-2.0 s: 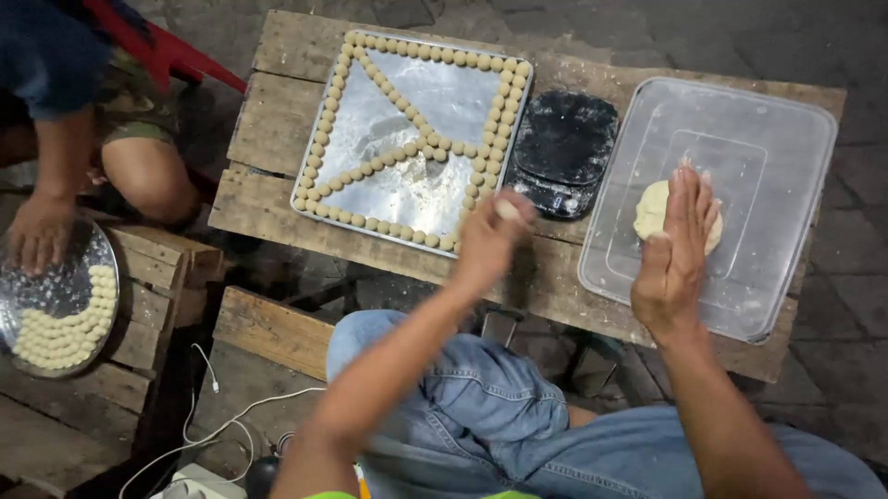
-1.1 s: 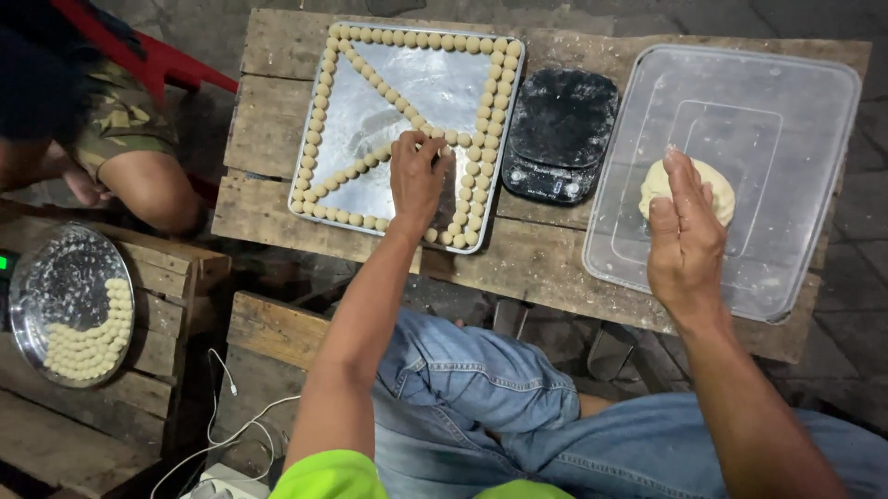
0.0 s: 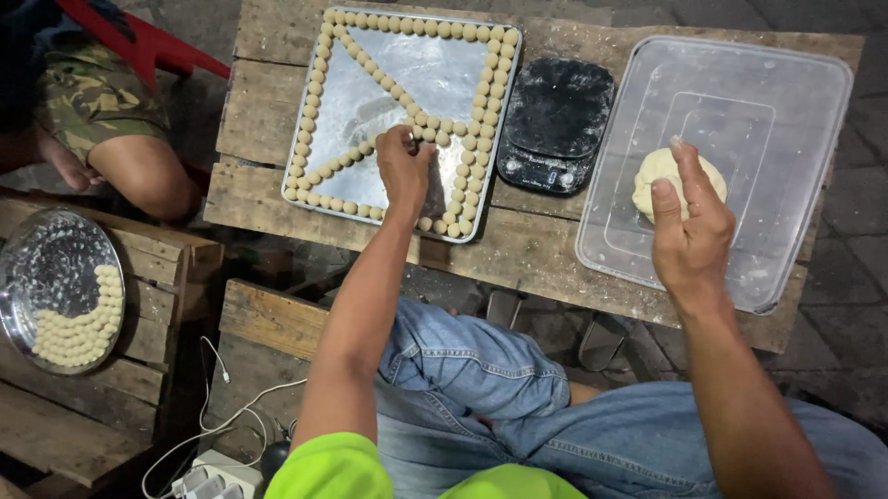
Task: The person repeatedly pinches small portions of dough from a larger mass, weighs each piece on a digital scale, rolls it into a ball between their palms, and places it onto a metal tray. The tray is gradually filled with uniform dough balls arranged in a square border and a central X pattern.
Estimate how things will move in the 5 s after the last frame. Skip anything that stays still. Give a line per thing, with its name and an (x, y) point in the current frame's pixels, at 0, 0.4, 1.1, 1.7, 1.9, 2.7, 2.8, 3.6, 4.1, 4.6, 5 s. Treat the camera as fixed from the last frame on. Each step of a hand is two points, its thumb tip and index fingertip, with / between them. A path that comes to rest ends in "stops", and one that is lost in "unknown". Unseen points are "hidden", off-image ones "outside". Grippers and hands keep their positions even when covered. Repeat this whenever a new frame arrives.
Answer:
small dough ball: hidden hidden hidden hidden hidden (612, 141) (583, 113) (569, 108) (569, 108) (610, 171) (616, 205)
left hand: (428, 143)/(411, 129) (441, 140)/(417, 115) (662, 282)/(658, 245) (666, 278)/(662, 243) (666, 279)/(661, 243) (612, 146)/(610, 139) (578, 117)/(578, 111) (591, 288)/(586, 288) (567, 145)/(555, 139) (612, 180)/(612, 167) (608, 199)/(607, 184)
right hand: (662, 184)/(681, 146) (687, 199)/(722, 172) (690, 204)/(703, 190) (693, 204)/(705, 190) (704, 208)/(712, 192) (723, 175)/(733, 156) (729, 173)/(739, 155) (685, 192)/(690, 185) (679, 193)/(682, 185) (628, 192)/(654, 164) (630, 208)/(631, 196)

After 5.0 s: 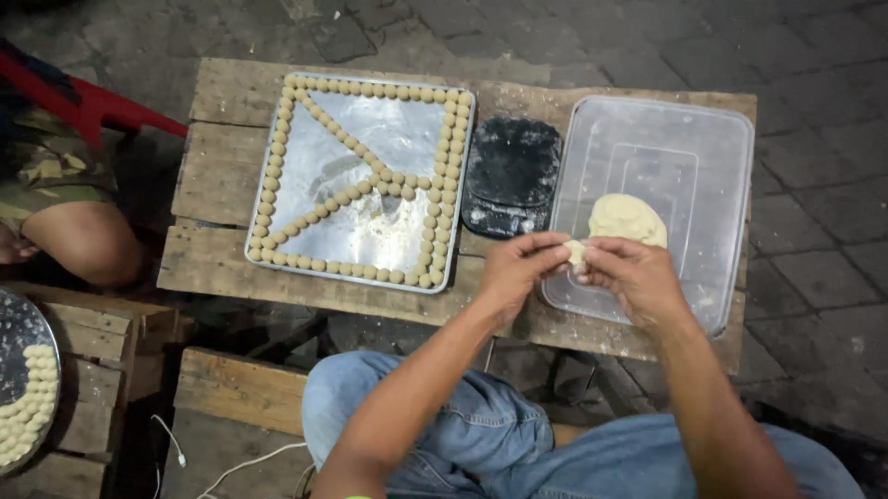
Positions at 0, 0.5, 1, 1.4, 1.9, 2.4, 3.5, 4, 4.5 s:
left hand: (567, 250)/(564, 235) (571, 250)/(576, 247) (564, 246)/(564, 230) (567, 253)/(574, 252) (570, 247)/(573, 250) (566, 243)/(570, 239) (604, 277)/(613, 282) (559, 230)/(605, 210) (595, 242)/(624, 250)
right hand: (587, 256)/(586, 244) (585, 248)/(593, 232) (575, 252)/(590, 226) (588, 261)/(594, 245) (571, 258)/(581, 253) (584, 254)/(591, 246) (568, 291)/(578, 225) (529, 327)/(541, 257) (560, 292)/(580, 237)

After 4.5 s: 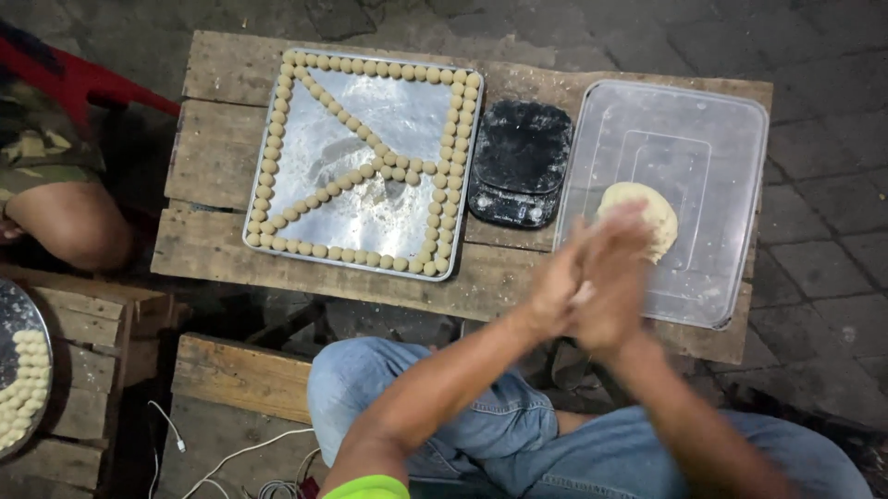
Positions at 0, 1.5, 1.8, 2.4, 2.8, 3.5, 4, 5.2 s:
small dough ball: hidden hidden hidden hidden hidden hidden (635, 233) (529, 155)
left hand: (608, 229)/(637, 237) (424, 183)/(424, 165) (419, 191)/(416, 174) (483, 210)/(483, 183) (641, 333)/(626, 284) (628, 298)/(625, 278) (654, 254)/(632, 222) (548, 188)/(540, 171)
right hand: (572, 280)/(596, 223) (670, 219)/(679, 179) (664, 211)/(686, 178) (656, 238)/(684, 212) (643, 229)/(660, 205) (652, 225)/(662, 213) (661, 209)/(647, 205) (683, 219)/(685, 204)

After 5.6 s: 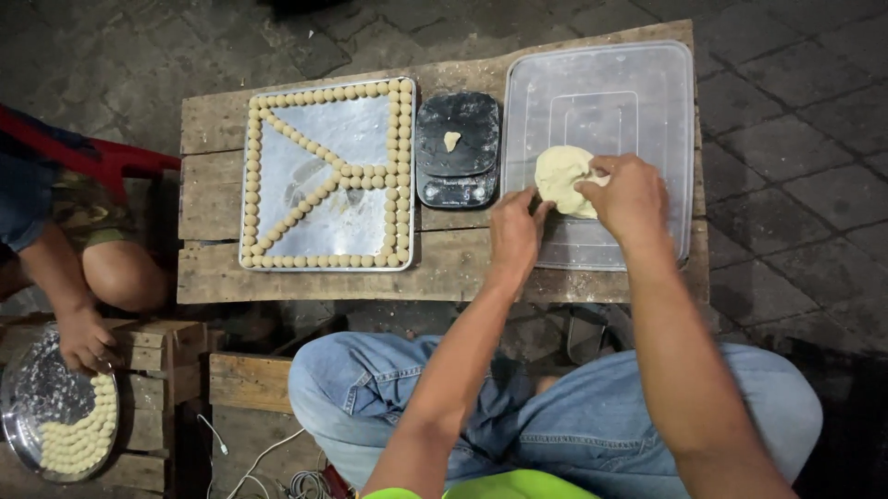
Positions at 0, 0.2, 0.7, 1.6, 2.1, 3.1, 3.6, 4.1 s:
small dough ball: (451, 140) (451, 140) (451, 140) (451, 140) (451, 140) (503, 195) (499, 180) (511, 187)
left hand: (554, 204)/(540, 190) (548, 199)/(541, 196) (518, 204)/(512, 201) (433, 147)/(421, 127) (433, 138)/(424, 123) (500, 199)/(498, 186) (489, 186)/(491, 175) (506, 192)/(499, 177)
right hand: (587, 187)/(592, 166) (580, 194)/(587, 170) (581, 192)/(588, 168) (582, 173)/(597, 161) (577, 173)/(593, 162) (510, 198)/(516, 185) (503, 199)/(506, 185) (519, 187)/(519, 180)

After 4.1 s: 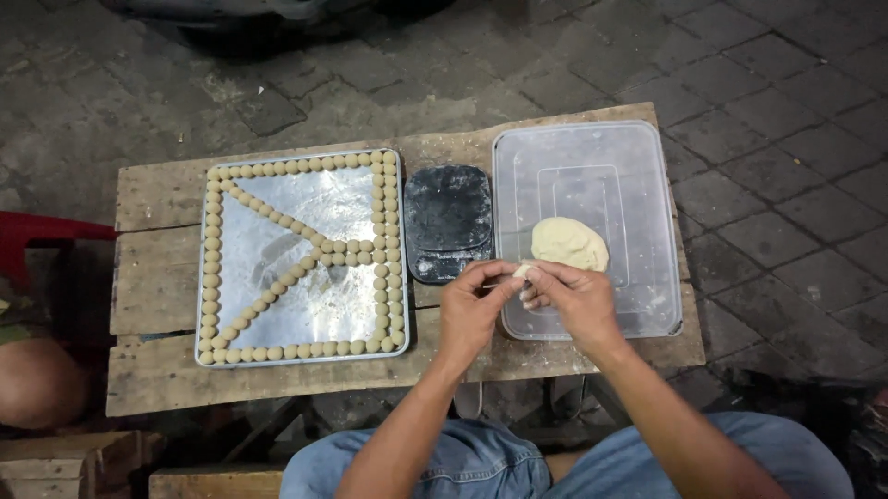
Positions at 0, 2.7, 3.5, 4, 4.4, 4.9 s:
small dough ball: (524, 273) hidden (488, 269) (320, 233) (326, 236) (328, 238)
left hand: (522, 280)/(511, 264) (567, 344)/(570, 314) (487, 269)/(490, 246) (325, 229)/(319, 222) (316, 233)/(324, 228) (302, 252)/(327, 235)
right hand: (532, 273)/(528, 263) (497, 348)/(482, 290) (613, 252)/(604, 200) (604, 238)/(598, 203) (605, 237)/(597, 203) (613, 233)/(609, 203)

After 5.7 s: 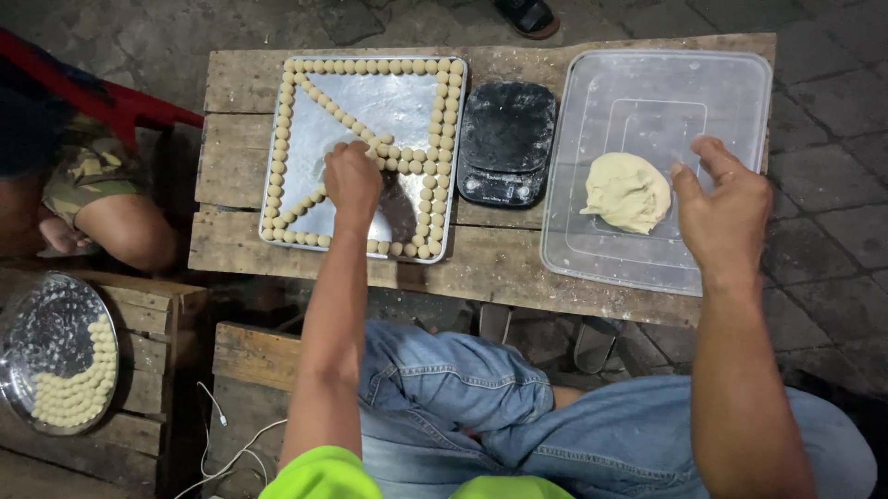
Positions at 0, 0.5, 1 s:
left hand: (355, 165)/(365, 146) (364, 162)/(389, 139) (368, 164)/(387, 128)

